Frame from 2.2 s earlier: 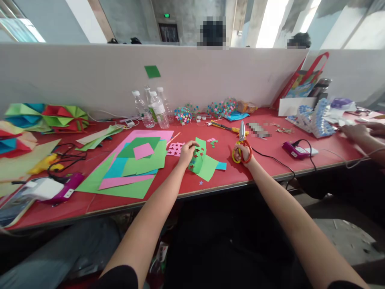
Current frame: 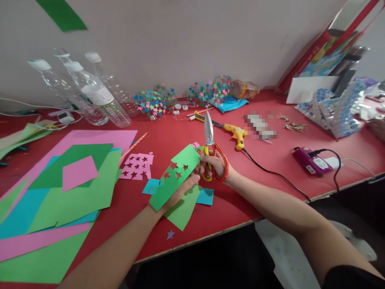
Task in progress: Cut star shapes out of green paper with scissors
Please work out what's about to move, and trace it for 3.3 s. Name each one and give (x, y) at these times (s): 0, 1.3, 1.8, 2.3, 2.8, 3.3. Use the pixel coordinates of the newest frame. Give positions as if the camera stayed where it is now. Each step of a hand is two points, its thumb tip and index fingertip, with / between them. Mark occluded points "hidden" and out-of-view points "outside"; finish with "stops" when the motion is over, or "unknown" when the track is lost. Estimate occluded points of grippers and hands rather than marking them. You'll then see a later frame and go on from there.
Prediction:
scissors with red and yellow handles: (210, 150) (207, 154) (202, 168) (198, 171) stops
green paper with star cutouts: hidden (145, 162) (143, 165) (147, 166) (150, 170) (148, 171)
right hand: (198, 156)/(202, 162) (199, 167)/(211, 167) (195, 182)/(210, 179) (193, 183)/(210, 184) (190, 182)/(204, 188) (191, 183)/(209, 185)

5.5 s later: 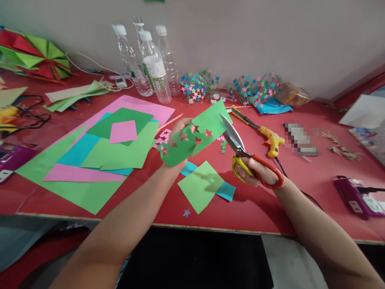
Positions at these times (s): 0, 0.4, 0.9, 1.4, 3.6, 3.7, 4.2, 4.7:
scissors with red and yellow handles: (244, 153) (237, 156) (235, 159) (229, 163) stops
green paper with star cutouts: (195, 135) (203, 150) (202, 148) (205, 153) hidden (182, 144) (187, 123) (191, 124)
left hand: (197, 123)/(205, 130) (202, 132)/(203, 135) (209, 137)/(207, 139) (209, 138)/(206, 138) unknown
right hand: (247, 159)/(242, 175) (235, 163)/(241, 174) (233, 165)/(239, 178) (227, 167)/(229, 184) (223, 169)/(232, 182) (222, 169)/(233, 182) (223, 173)/(232, 183) (223, 172)/(233, 183)

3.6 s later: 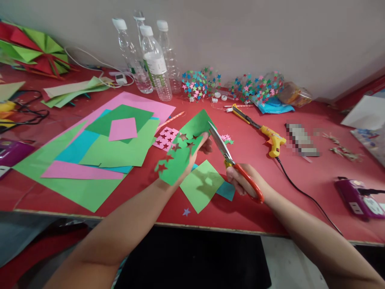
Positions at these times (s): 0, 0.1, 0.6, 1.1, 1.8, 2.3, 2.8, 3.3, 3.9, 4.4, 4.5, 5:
green paper with star cutouts: hidden (182, 142) (188, 121) (192, 123) (195, 121) (194, 122) (193, 123) (189, 127) (189, 131) (188, 131) (189, 130) (195, 120)

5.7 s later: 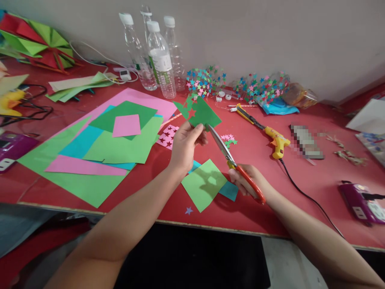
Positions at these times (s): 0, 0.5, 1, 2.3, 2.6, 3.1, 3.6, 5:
green paper with star cutouts: (200, 112) (201, 113) (206, 115) (215, 115) (215, 116) (214, 115) (205, 115) (205, 117)
left hand: (204, 125)/(203, 130) (204, 127)/(204, 132) (206, 130)/(207, 135) (207, 130)/(206, 134) (207, 130)/(205, 134) (206, 130)/(205, 133) (208, 133)/(208, 138) (209, 133)/(208, 138)

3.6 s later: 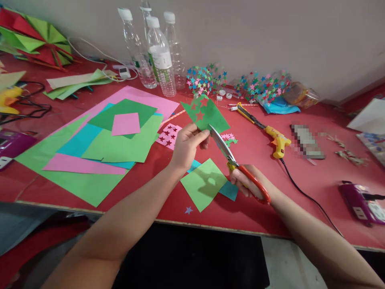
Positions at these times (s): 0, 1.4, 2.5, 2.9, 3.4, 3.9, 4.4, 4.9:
green paper with star cutouts: (206, 114) (206, 115) (218, 116) (224, 124) (224, 124) (226, 128) stops

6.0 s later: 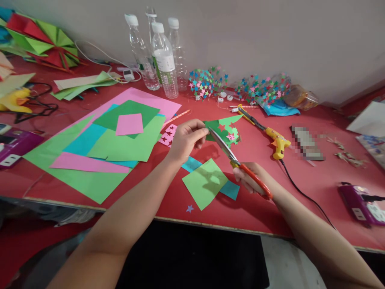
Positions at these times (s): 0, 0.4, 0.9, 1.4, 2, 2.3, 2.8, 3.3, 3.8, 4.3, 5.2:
green paper with star cutouts: (224, 130) (223, 133) (221, 123) (221, 122) (224, 124) (223, 124) (226, 134) (220, 134) (219, 133) (224, 143) (221, 143)
right hand: (228, 172)/(240, 181) (228, 170)/(239, 182) (230, 169)/(235, 184) (230, 168)/(233, 183) (228, 169)/(233, 182) (228, 169)/(236, 183) stops

